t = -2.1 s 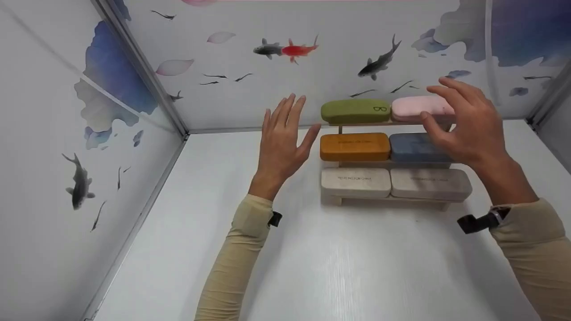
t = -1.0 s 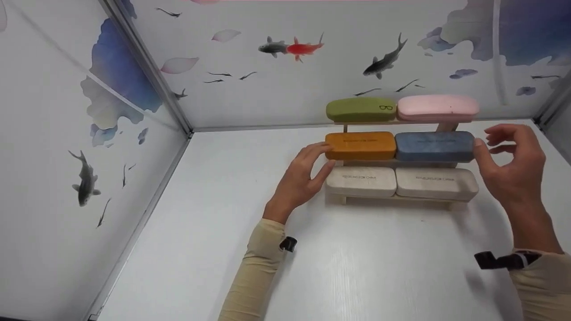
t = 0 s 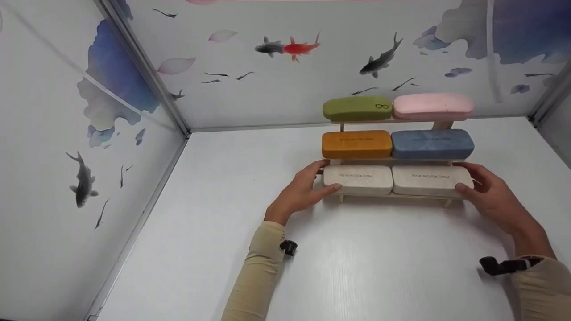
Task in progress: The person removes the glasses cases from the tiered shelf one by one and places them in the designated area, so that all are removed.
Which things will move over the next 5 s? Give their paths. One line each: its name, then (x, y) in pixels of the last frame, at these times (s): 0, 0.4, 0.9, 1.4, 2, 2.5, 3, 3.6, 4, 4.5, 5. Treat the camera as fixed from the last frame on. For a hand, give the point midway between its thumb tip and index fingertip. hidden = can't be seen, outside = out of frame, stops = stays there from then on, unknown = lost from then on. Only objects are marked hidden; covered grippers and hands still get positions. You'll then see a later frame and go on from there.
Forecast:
beige glasses case: (358, 179) (358, 179) (358, 179) (353, 180) (321, 179) (296, 169) (295, 165) (306, 153) (303, 150) stops
left hand: (339, 174) (340, 177) (338, 179) (332, 180) (304, 179) (282, 173) (282, 169) (293, 156) (291, 152) (290, 149) (292, 148)
right hand: (457, 173) (451, 185) stops

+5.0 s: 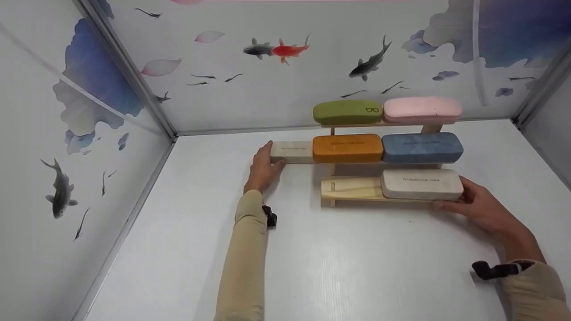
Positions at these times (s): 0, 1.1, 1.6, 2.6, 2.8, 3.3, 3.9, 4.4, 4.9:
left hand: (282, 151) (328, 159) (378, 183) (391, 184) (392, 184) (394, 187) (387, 187) (387, 182) (392, 181)

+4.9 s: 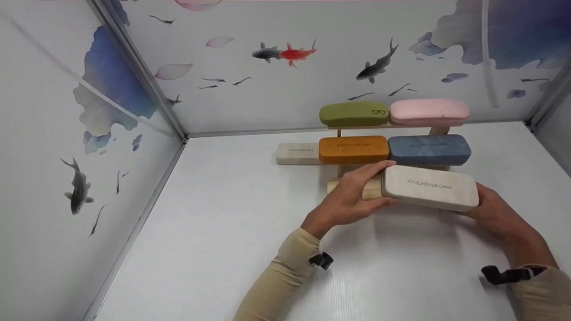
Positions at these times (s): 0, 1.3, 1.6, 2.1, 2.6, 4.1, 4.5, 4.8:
beige glasses case: (430, 187) (287, 115) (275, 126) (261, 142) (249, 153) (252, 155) stops
left hand: (397, 182) (269, 130) (262, 138) (250, 150) (238, 158) stops

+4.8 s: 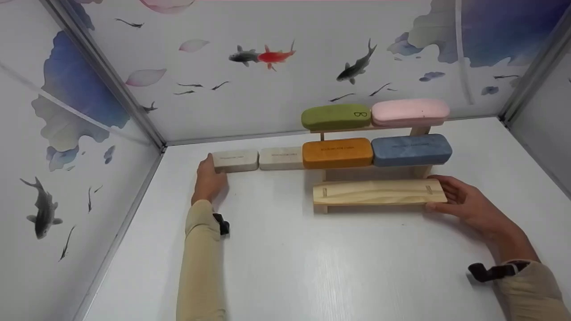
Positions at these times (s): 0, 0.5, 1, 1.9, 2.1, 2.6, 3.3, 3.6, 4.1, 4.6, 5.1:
orange glasses case: (337, 152) (337, 152) (337, 152) (337, 152) (337, 152) (337, 152) (337, 153) (336, 153) (326, 154) (314, 153) (306, 157)
left hand: (220, 163) (223, 159) (252, 141) (312, 143) (317, 147) (319, 151) (318, 154) (318, 156) (308, 157) (299, 156) (290, 158)

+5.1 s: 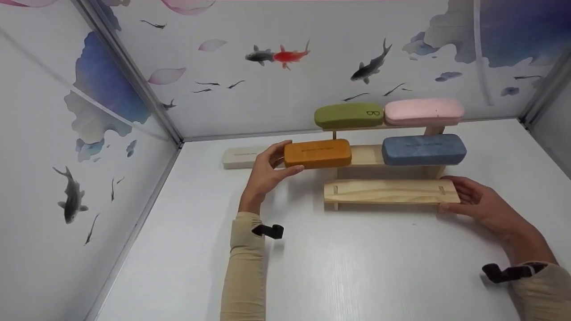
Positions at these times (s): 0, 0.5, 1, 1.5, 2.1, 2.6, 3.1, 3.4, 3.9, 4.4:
orange glasses case: (318, 154) (305, 155) (295, 157) (285, 161) (295, 173) stops
left hand: (302, 155) (290, 157) (279, 159) (271, 164) (282, 173) (284, 177) (285, 175) (285, 174) (286, 174) (283, 160)

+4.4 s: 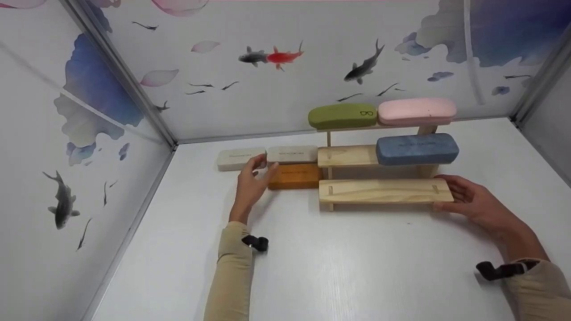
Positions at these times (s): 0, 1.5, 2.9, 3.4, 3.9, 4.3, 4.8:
blue glasses case: (418, 149) (418, 149) (418, 149) (417, 149) (414, 150) (408, 151) (396, 154)
left hand: (278, 161) (345, 159) (391, 151) (392, 150) (391, 153) (388, 154) (376, 157)

